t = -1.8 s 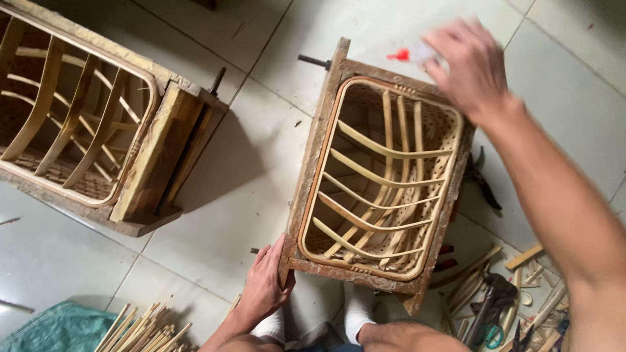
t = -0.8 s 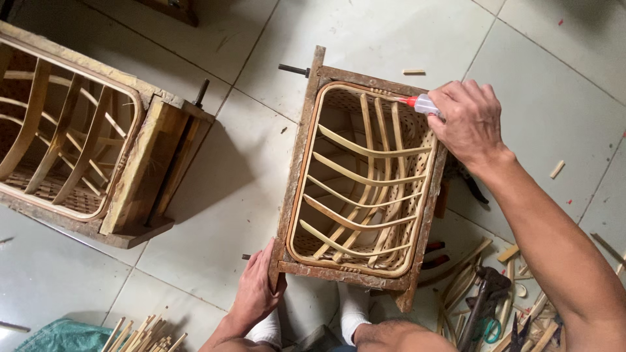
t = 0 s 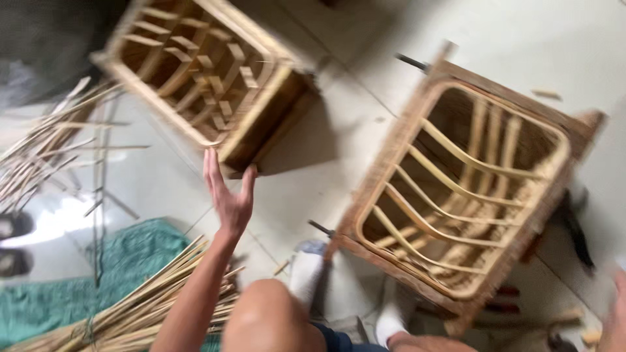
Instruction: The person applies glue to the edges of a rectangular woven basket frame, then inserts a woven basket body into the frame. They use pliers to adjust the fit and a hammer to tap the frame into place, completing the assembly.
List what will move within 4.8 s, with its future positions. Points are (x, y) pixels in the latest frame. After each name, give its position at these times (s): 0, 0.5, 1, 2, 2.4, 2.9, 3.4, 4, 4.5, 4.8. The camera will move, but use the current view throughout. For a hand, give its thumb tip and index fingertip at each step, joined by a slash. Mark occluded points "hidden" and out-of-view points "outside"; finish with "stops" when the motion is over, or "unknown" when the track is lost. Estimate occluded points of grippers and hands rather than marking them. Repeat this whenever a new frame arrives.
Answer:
small glue bottle with red cap: (620, 264) outside stops
reddish wooden mold with woven basket: (465, 191) (503, 190) (473, 223) (410, 136) (394, 111) (337, 110) (357, 86) (259, 120) (230, 114) (191, 92)
yellowish wooden mold with woven basket: (201, 73) (230, 49) outside outside stops
left hand: (251, 174)/(215, 156) (248, 121)/(217, 119) (268, 51)/(236, 51) (306, 171)/(302, 153) (282, 173)/(275, 159) (235, 141)/(231, 134) (282, 157)/(299, 166) (160, 157)/(177, 162) (195, 162)/(191, 168) (220, 168)/(202, 166)
right hand: (605, 264)/outside (520, 281)/(534, 281) (506, 308)/(512, 311) (431, 234)/(437, 220) (427, 214)/(415, 217) (334, 226)/(339, 203) (511, 110)/(542, 97) (333, 181)/(342, 167) (283, 206)/(300, 173) (253, 201)/(266, 165)

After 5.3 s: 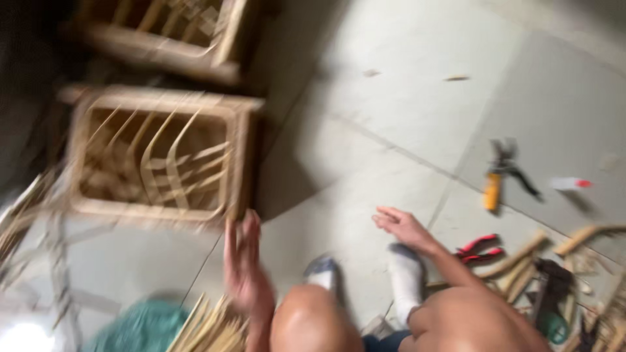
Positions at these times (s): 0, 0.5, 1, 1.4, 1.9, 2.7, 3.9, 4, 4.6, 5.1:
pale wooden mold with woven basket: outside outside outside outside outside outside outside outside (380, 114) (405, 138)
left hand: (249, 260)/(233, 236) (257, 254)/(252, 253) (331, 64)/(321, 48) outside (186, 11)/outside (234, 32)/(226, 18) (333, 47)/(324, 35) (334, 46)/(323, 30) (349, 200)/(339, 174) (343, 191)/(317, 154)
right hand: (380, 222)/(377, 209) (392, 178)/(397, 169) (400, 79)/(413, 67) (382, 83)/(395, 71) (376, 113)/(389, 97) (369, 112)/(378, 93) (400, 36)/(403, 17) (404, 35)/(407, 16) (412, 212)/(431, 190) (439, 181)/(451, 154)

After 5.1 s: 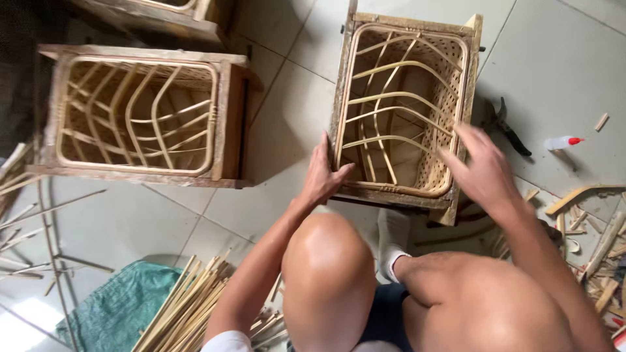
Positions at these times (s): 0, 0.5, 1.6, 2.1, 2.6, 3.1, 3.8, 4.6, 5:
pale wooden mold with woven basket: (403, 110) (399, 105) (401, 102) (403, 106) (402, 109) (405, 111) (400, 112) (390, 118) (389, 109)
red-handled pliers: (468, 208) (468, 208) (468, 208) (468, 208) (468, 208) (468, 208) (468, 208) (395, 85) (370, 64)
bunch of short bamboo strips: (401, 98) (358, 51) (347, 40) (393, 13) (405, 104) (587, 170) hidden hidden hidden
left hand: (350, 167)/(321, 133) (339, 161)/(318, 125) (340, 158)/(319, 121) (347, 114)/(327, 84) (348, 97)/(331, 90) (358, 107)/(337, 81) (347, 113)/(338, 82) (345, 63)/(323, 32) (345, 64)/(323, 36)
right hand: (443, 149)/(456, 120) (365, 84)/(373, 83) (381, 95)/(392, 97) (381, 66)/(385, 66) (379, 158)/(376, 157) (539, 195)/(575, 191) (485, 235)/(486, 228) (399, 108)/(391, 95) (372, 74)/(367, 69)

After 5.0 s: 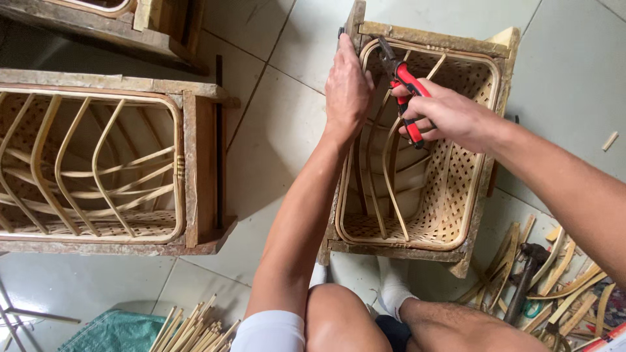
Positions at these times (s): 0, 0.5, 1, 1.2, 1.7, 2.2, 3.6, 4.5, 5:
pale wooden mold with woven basket: (419, 145) (421, 144) (424, 148) (429, 154) (468, 164) (462, 163) (464, 161) (486, 127) (493, 140)
red-handled pliers: (405, 88) (416, 85) (430, 115) (547, 189) (534, 218) stops
pair of long bamboo strips: (377, 156) (377, 156) (377, 156) (377, 156) (377, 156) (418, 148) (549, 254) hidden hidden
pair of long bamboo strips: hidden hidden hidden hidden (451, 164) (451, 164) (451, 164) (413, 145) (406, 140)
left hand: (366, 72)/(341, 33) (371, 70)/(346, 31) (370, 73)/(341, 34) (371, 78)/(343, 39) (374, 100)/(352, 57) (375, 86)/(344, 62) (393, 260)/(392, 224) (376, 114)/(355, 71) (388, 113)/(356, 75)
right hand: (409, 108)/(397, 91) (422, 104)/(421, 113) (435, 141)/(419, 125) (520, 204)/(518, 213) (506, 213)/(506, 209) (473, 56)/(442, 72) (548, 218)/(545, 224) (404, 104)/(402, 98) (394, 125)/(397, 105)

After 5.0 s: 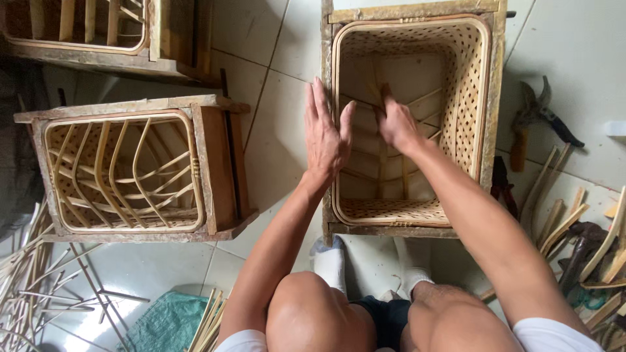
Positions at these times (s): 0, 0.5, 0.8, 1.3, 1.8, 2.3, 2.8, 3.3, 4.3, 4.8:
pale wooden mold with woven basket: (411, 122) (419, 128) (419, 128) (419, 128) (421, 114) (418, 124) (412, 136) (420, 119) (412, 129) (413, 120)
pair of long bamboo strips: (389, 127) (403, 103) (364, 73) (340, 113) (307, 73) (310, 85) (312, 92) (317, 76) (318, 105) (313, 78)
bunch of short bamboo strips: (377, 152) (377, 152) (377, 152) (377, 152) (383, 100) (407, 129) (400, 155) (397, 129) (391, 179) (418, 116)
left hand: (351, 107)/(313, 79) (358, 109)/(324, 76) (394, 124)/(392, 145) (351, 145)/(327, 139) (344, 139)/(323, 128) (343, 137)/(323, 123) (343, 135)/(326, 123) (343, 138)/(325, 125) (343, 143)/(327, 130) (339, 141)/(321, 132)
right hand: (387, 113)/(388, 92) (388, 115)/(398, 97) (420, 43)/(392, 36) (357, 112)/(359, 103) (363, 101)/(369, 92) (359, 131)/(363, 124) (362, 142)/(367, 129) (390, 125)/(391, 126) (368, 186)/(372, 173) (379, 117)/(378, 120)

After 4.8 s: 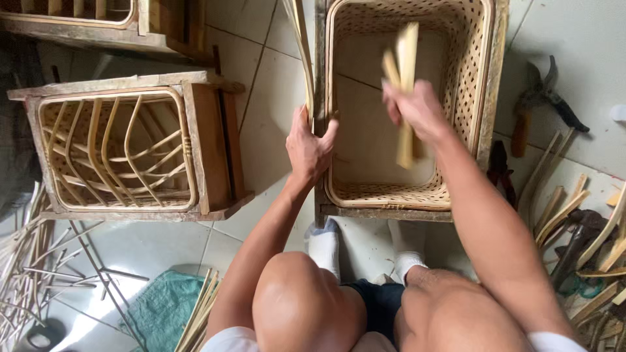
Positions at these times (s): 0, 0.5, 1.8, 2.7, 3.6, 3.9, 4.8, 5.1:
pale wooden mold with woven basket: (406, 103) (390, 109) (402, 125) (402, 125) (391, 121) (379, 109) (351, 110) (364, 113)
pair of long bamboo strips: (303, 59) (291, 55) outside hidden hidden hidden hidden hidden
bunch of short bamboo strips: (404, 93) (309, 83) hidden hidden hidden hidden hidden hidden
dark metal wrench: hidden hidden hidden hidden hidden (599, 267) (455, 224) (440, 226)
left hand: (332, 124)/(314, 115) (324, 116)/(306, 111) (195, 79)/(215, 61) (349, 61)/(378, 11) (369, 237)/(365, 207) (358, 219)/(356, 190) (314, 213)/(305, 211) (308, 212)/(301, 211)
right hand: (374, 101)/(374, 106) (337, 84)/(326, 88) (495, 203)/(483, 177) (485, 297)/(492, 286) unknown

